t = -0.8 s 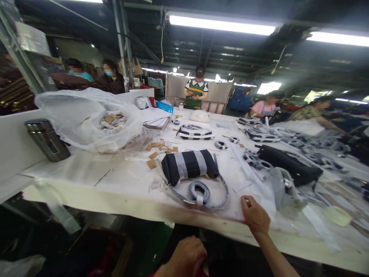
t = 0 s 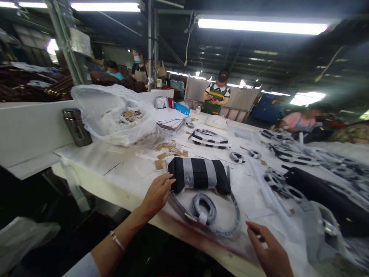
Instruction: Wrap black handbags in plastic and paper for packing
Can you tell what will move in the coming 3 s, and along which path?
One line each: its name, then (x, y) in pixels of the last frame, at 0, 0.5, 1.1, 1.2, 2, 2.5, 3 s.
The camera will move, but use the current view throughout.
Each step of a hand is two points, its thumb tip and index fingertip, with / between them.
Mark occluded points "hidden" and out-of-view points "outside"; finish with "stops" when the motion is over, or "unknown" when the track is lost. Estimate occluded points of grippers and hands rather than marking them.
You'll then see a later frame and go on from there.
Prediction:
black handbag wrapped in white paper strips: (199, 175) (200, 174) (221, 201) (231, 212) (223, 197) (221, 195) (226, 126)
left hand: (167, 187)/(176, 181) (161, 183)/(167, 177) (155, 181)/(158, 171) (155, 180)/(159, 172) (175, 171)/(174, 171) (196, 174)/(194, 169) (203, 113)/(194, 114)
right hand: (249, 230)/(248, 223) (234, 241)/(215, 223) (237, 141)/(236, 132) (236, 136)/(235, 130) (258, 202)/(260, 209) (256, 202)/(247, 205) (251, 128)/(252, 126)

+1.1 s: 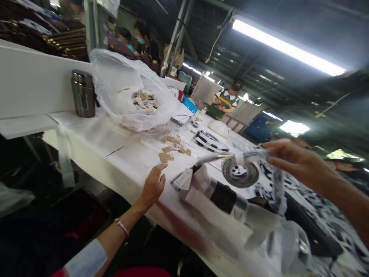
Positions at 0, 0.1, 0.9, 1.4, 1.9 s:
black handbag wrapped in white paper strips: (225, 208) (231, 219) (217, 202) (217, 200) (237, 136)
left hand: (162, 174)/(168, 165) (163, 174)/(168, 166) (184, 168)/(180, 167) (202, 176)/(199, 170) (222, 118)/(210, 116)
right hand: (267, 159)/(263, 149) (262, 152)/(258, 146) (252, 214)/(251, 220) (251, 213)/(240, 214) (263, 145)/(261, 144)

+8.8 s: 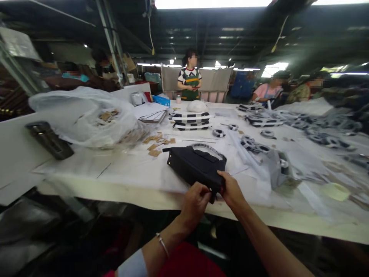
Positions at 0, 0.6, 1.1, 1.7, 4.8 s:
left hand: (208, 192)/(209, 193) (208, 198)/(210, 199) (207, 201)/(207, 203) (190, 198)/(193, 205) unknown
right hand: (219, 169)/(223, 176) (219, 180)/(223, 187) (219, 180)/(223, 189) (204, 181)/(207, 191) unknown

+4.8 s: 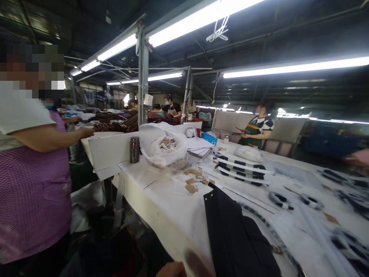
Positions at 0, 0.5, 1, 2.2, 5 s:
black handbag with gold buckles: hidden hidden (240, 246) (213, 233) hidden

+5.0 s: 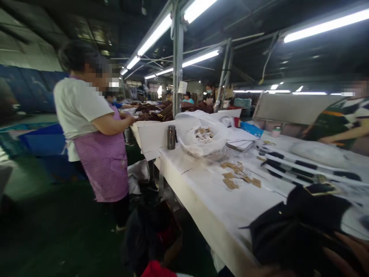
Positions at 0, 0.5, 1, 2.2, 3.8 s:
black handbag with gold buckles: hidden hidden (329, 256) (298, 232) (282, 218)

